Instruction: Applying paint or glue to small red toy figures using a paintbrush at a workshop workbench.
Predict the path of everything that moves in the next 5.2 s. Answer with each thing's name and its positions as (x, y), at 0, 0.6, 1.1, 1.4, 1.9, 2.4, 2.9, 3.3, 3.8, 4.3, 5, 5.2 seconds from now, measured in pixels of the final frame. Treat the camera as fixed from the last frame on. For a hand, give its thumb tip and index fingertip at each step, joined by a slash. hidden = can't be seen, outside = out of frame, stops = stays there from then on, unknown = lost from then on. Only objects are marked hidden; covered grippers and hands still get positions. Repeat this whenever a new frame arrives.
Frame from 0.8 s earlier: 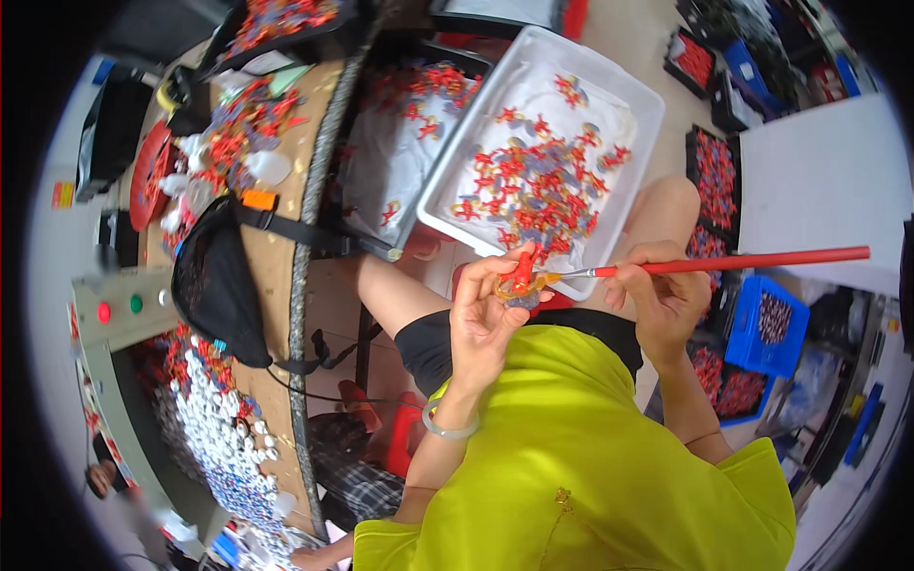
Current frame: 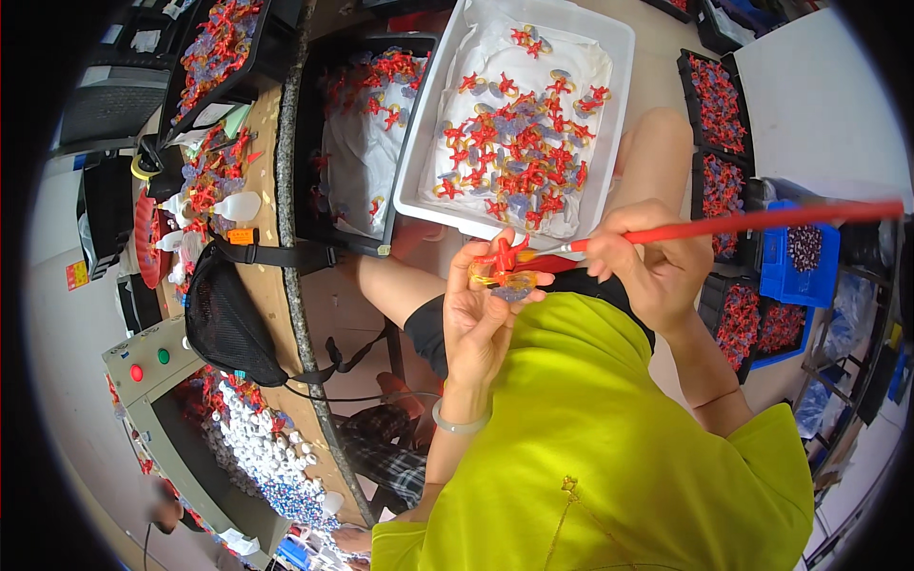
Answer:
red-handled paintbrush: (714, 226) (688, 230) (691, 215) (693, 199) (677, 244) (610, 239) (621, 250) (659, 250) (645, 253) (579, 264) (608, 253) (634, 232)
red toy figure with gray base: (506, 270) (494, 278) (497, 282) (496, 283) (496, 277) (504, 285) (519, 217) hidden hidden hidden hidden hidden
red toy figure with gray base: (376, 206) (376, 206) (376, 206) (376, 206) (376, 206) (376, 206) (376, 206) (374, 205) (415, 222) (496, 257) stops
left hand: (499, 298)/(485, 241) (481, 305)/(473, 247) (472, 306)/(475, 242) (512, 317)/(481, 246) (514, 286)/(474, 247) (533, 302)/(496, 256) (526, 256)/(477, 179) (366, 205)/(360, 198) (377, 204)/(370, 202) (503, 257)/(477, 218) (505, 278)/(482, 236) (502, 280)/(483, 236)
right hand: (594, 234)/(600, 240) (543, 259)/(552, 262) (572, 241)/(567, 247) (598, 222)/(588, 236) (540, 277)/(544, 275) (557, 222)/(549, 219) (560, 211)/(569, 201) (615, 210)/(615, 207) (599, 212)/(599, 209) (515, 248)/(531, 240) (551, 210)/(541, 197) (576, 229)/(545, 228)

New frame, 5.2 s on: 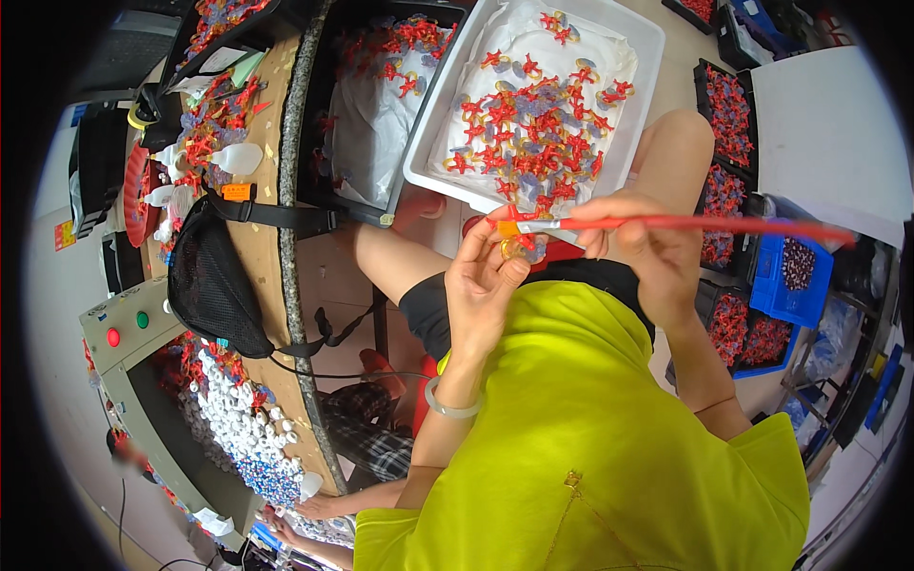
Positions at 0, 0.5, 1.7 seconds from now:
red-handled paintbrush: (678, 223) (726, 211) (727, 280)
red toy figure with gray base: (520, 233) (531, 247) (528, 261)
left hand: (529, 258)/(507, 210) (520, 266)/(520, 227) (540, 279)/(524, 221)
right hand: (622, 211)/(586, 207) (597, 212)/(594, 208) (589, 282)/(589, 277)

